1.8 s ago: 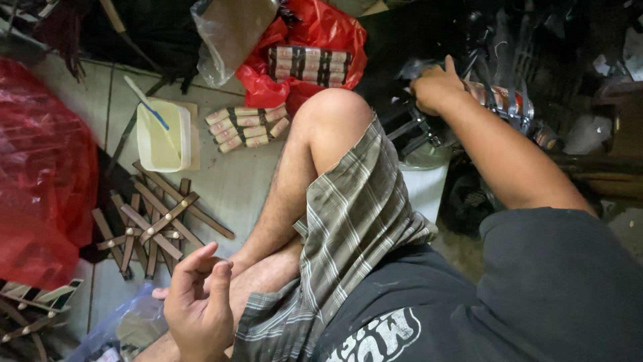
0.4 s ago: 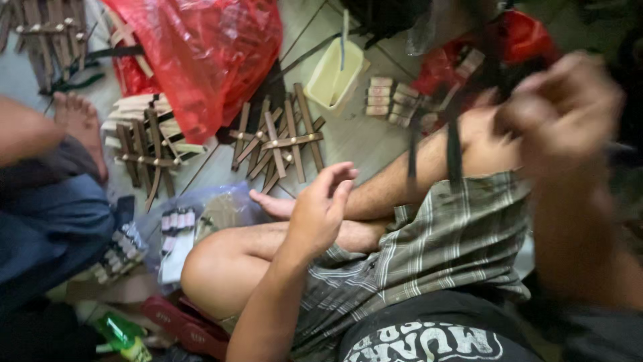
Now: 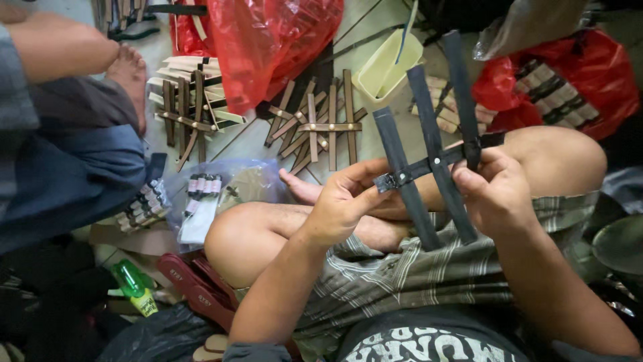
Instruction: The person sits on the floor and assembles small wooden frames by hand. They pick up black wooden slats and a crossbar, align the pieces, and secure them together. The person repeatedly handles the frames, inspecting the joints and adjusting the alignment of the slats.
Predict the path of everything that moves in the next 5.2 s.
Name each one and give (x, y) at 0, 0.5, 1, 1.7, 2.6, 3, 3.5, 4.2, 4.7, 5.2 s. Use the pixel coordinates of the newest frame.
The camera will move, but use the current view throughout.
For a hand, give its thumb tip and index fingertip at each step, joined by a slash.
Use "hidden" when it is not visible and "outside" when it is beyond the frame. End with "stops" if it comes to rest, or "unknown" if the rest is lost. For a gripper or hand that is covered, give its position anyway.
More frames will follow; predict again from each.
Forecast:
black three-slat frame with crossbar: (435, 161) (436, 168) (430, 169) (431, 171) (428, 178) (427, 177) (425, 179) (388, 185) (378, 196) (384, 204)
left hand: (383, 190)/(396, 165) (391, 192)/(401, 170) (393, 196)/(404, 168) (388, 180)/(389, 159) (395, 188)/(386, 161) (396, 186)/(399, 171) (392, 188)/(392, 181) (392, 184)/(384, 168) (398, 194)/(395, 184) (404, 202)/(403, 194)
right hand: (460, 170)/(456, 160) (437, 177)/(431, 175) (432, 177)/(426, 172) (436, 182)/(436, 177) (433, 188)/(432, 180) (433, 187)/(432, 179) (428, 187)/(430, 179) (426, 195)/(415, 179) (435, 196)/(420, 189) (432, 207)/(421, 193)

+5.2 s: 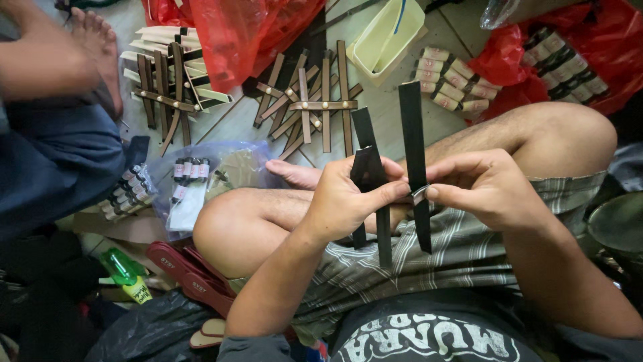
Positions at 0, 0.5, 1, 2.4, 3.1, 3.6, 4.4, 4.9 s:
black three-slat frame with crossbar: hidden hidden hidden hidden outside outside (366, 122) (371, 98)
left hand: (403, 188)/(402, 179) (407, 194)/(398, 176) (405, 187)/(398, 175) (357, 159)/(324, 116) (415, 184)/(420, 122) (424, 188)/(433, 136) (366, 149)/(365, 125) (364, 148)/(363, 128)
right hand: (432, 192)/(420, 176) (430, 186)/(418, 176) (421, 185)/(412, 177) outside outside outside (387, 154)/(387, 134) (376, 147)/(375, 139)

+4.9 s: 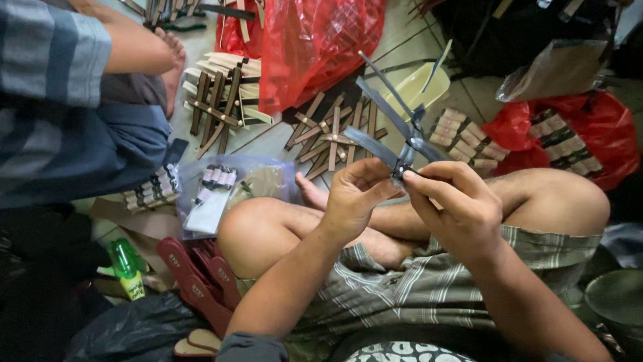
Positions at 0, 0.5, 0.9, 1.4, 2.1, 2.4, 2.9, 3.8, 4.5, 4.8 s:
black three-slat frame with crossbar: (413, 141) (423, 142) (422, 147) (427, 160) (452, 187) (448, 185) (443, 183) (443, 194) (408, 192) (409, 194)
left hand: (393, 184)/(395, 167) (390, 175)/(397, 165) (393, 174)/(396, 170) (400, 174)/(402, 168) (419, 210)/(409, 198) (418, 209)/(409, 197) (412, 209)/(405, 200) (407, 203)/(403, 175) (420, 197)/(390, 178) (420, 196)/(390, 178)
right hand: (410, 182)/(412, 174) (407, 188)/(421, 190) (401, 193)/(418, 194) (418, 211)/(430, 199) (500, 150)/(506, 146) (497, 147)/(501, 146) (494, 147)/(498, 145) (493, 150)/(489, 146) (468, 204)/(447, 192) (460, 205)/(440, 193)

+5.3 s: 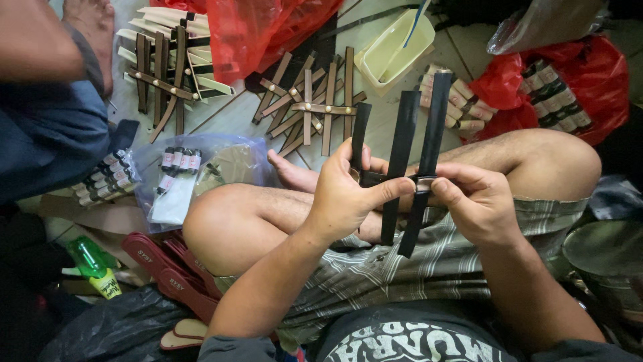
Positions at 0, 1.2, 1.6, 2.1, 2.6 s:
black three-slat frame with crossbar: (395, 181) (400, 186) (410, 189) (404, 179) (411, 187)
left hand: (404, 184)/(366, 164) (408, 188)/(371, 168) (407, 194)/(377, 171) (402, 184)/(379, 164) (407, 193)/(385, 170)
right hand: (438, 184)/(425, 171) (430, 187)/(418, 182) (433, 187)/(415, 182) (448, 179)/(423, 176) (429, 190)/(419, 181)

